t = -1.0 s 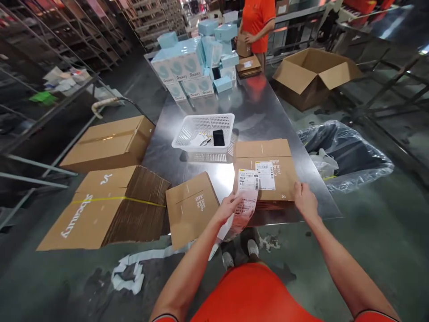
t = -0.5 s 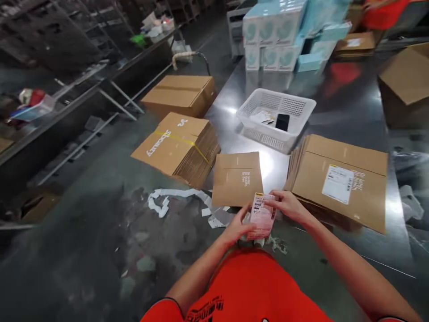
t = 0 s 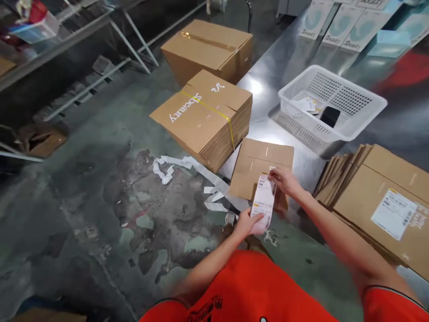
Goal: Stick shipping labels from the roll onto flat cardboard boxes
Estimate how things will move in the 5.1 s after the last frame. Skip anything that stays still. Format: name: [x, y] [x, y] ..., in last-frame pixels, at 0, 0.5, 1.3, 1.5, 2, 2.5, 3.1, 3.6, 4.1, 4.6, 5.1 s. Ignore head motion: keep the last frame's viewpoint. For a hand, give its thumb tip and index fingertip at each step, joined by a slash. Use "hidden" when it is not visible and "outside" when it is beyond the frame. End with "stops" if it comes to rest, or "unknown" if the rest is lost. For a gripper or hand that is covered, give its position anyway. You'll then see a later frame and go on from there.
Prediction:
strip of shipping labels: [261, 212] [233, 187] [279, 220] [283, 225] [255, 210] [251, 208] [239, 184] [264, 201] [286, 232] [259, 215] [251, 208]
flat cardboard box: [261, 170] [261, 170] [385, 208] [385, 203] [385, 203] [385, 203] [385, 203] hidden hidden hidden hidden
flat cardboard box: hidden hidden [261, 172] [261, 172] [261, 172] [261, 172] [264, 172] [384, 185] [388, 204] stops
white shipping label: [265, 189] [261, 173] [387, 214] [387, 209] [387, 209] [387, 209] [387, 209] hidden hidden hidden hidden
white shipping label: hidden hidden hidden hidden hidden [259, 180] [261, 178] [370, 189] [388, 203] stops
left hand: [264, 214]/[260, 213] [231, 198]/[232, 194] [280, 226]/[276, 227] [277, 231]/[274, 233] [258, 202]/[255, 206] [250, 221]/[248, 216] [236, 189]/[237, 185] [261, 206]/[260, 209] [283, 236]/[279, 222] [262, 210]/[257, 208] [251, 216]/[248, 214]
right hand: [266, 179]/[267, 179] [251, 180]/[255, 167] outside [300, 217]/[297, 198] [260, 202]/[264, 206] [261, 171]/[265, 166] [273, 179]/[280, 173] [417, 223]/[424, 215] [288, 226]/[287, 227] [263, 201]/[268, 207] [261, 173]/[264, 173]

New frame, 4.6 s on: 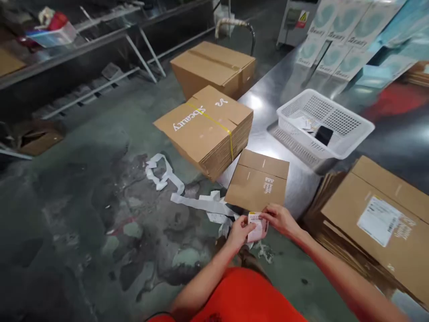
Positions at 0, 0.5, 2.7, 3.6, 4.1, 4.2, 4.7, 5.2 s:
strip of shipping labels: [255, 227] [248, 219] [345, 228] [270, 234] [244, 220] [239, 235] [235, 191] [265, 218]
flat cardboard box: [258, 182] [258, 182] hidden [380, 216] [380, 216] [380, 216] [380, 216] hidden
flat cardboard box: hidden hidden [257, 182] [257, 182] [257, 182] [257, 182] [259, 183] [392, 216]
white shipping label: hidden [256, 196] hidden [387, 231] [387, 231] [387, 231] [387, 231] hidden
white shipping label: hidden hidden hidden hidden [253, 190] [254, 186] [255, 187] [391, 223]
left hand: [258, 222]/[254, 220] [247, 228]/[244, 225] [351, 237]/[337, 232] [275, 234]/[271, 225] [245, 230]/[243, 227] [237, 237]/[235, 240] [232, 196]/[235, 195] [262, 224]/[262, 227]
right hand: [260, 213]/[264, 219] [259, 184]/[261, 184] unknown

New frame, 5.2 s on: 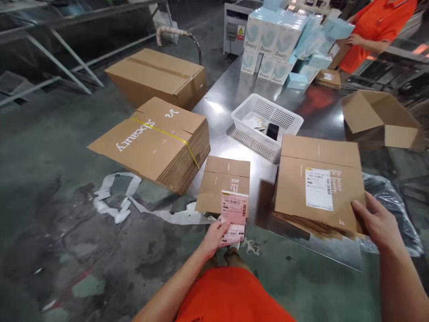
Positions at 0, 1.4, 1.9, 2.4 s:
strip of shipping labels: [233, 216] [199, 227] [198, 196] [242, 227]
flat cardboard box: [320, 183] [290, 187] [290, 187] hidden
flat cardboard box: [224, 184] [224, 184] [228, 183] [323, 193]
white shipping label: hidden [221, 184] [223, 188] [325, 197]
left hand: [231, 222]/[233, 225] [195, 229]/[197, 225] [197, 208]/[200, 207] [242, 236]/[241, 240]
right hand: [344, 199]/[350, 191] [209, 189]/[213, 177] [244, 193]/[249, 184] [323, 204]/[331, 183]

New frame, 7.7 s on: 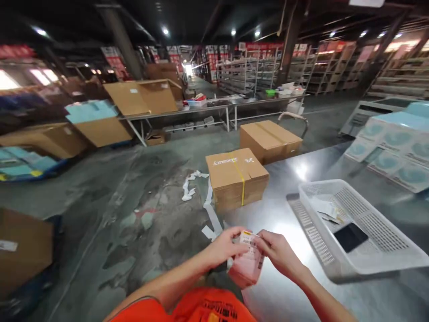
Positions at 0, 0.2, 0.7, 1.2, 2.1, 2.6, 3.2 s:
strip of shipping labels: [247, 259] [209, 213] [181, 208] [187, 232] outside outside outside
bundle of flat Sbeauty boxes: [236, 177] [236, 177] [232, 171] [242, 196] [289, 306] [277, 279] [276, 275]
yellow plastic strap: [241, 176] [241, 176] [240, 162] [248, 183] [277, 258] [295, 273] [291, 268]
left hand: [249, 251]/[252, 236] [210, 206]/[209, 208] [181, 205]/[183, 208] [185, 230]/[185, 232] outside outside outside
right hand: [254, 240]/[261, 254] [236, 184]/[237, 189] [233, 165]/[236, 169] unknown

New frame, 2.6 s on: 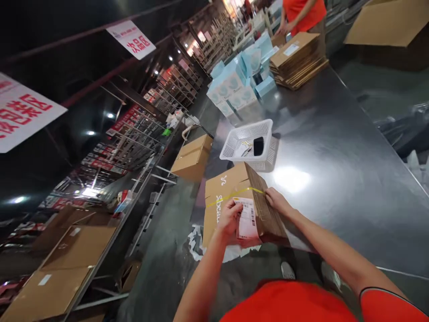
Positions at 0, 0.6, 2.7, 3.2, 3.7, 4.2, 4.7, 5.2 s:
strip of shipping labels: [246, 219] [243, 220] [249, 224] [241, 222] [207, 231] [200, 274] [197, 288] hidden
bundle of flat Sbeauty boxes: [238, 204] [234, 204] [234, 204] [234, 204] [218, 211] [205, 225] stops
flat Sbeauty cardboard box: hidden hidden [226, 201] [226, 201] [214, 208] [204, 213] [204, 213] [218, 207]
white shipping label: hidden hidden hidden hidden hidden hidden [198, 220] [212, 212]
left hand: [246, 205]/[244, 204] [238, 204]/[238, 204] [244, 207]/[243, 210] [236, 211]/[237, 214] [204, 221]/[207, 220] [196, 268]/[202, 275] [197, 294]/[205, 296] unknown

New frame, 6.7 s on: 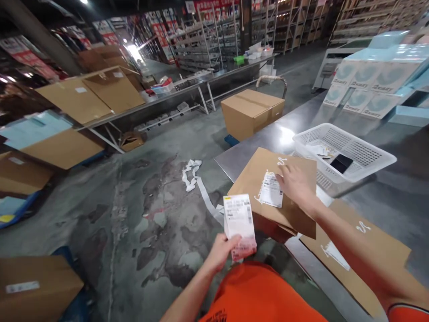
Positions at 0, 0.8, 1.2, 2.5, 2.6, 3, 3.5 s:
strip of shipping labels: [240, 225] [301, 252] [267, 237] [273, 236] [275, 241] [267, 237] [241, 233]
flat Sbeauty cardboard box: [276, 188] [314, 214] [361, 247] hidden hidden hidden hidden
flat Sbeauty cardboard box: hidden [277, 185] [277, 185] [349, 231] [354, 240] stops
white shipping label: [271, 190] [307, 216] [345, 244] hidden hidden hidden hidden
left hand: [244, 233]/[245, 236] [305, 258]/[303, 263] [268, 224]/[263, 220] [273, 241]/[274, 248] [275, 245]/[271, 253] [268, 233]/[263, 222] [240, 233]/[239, 240]

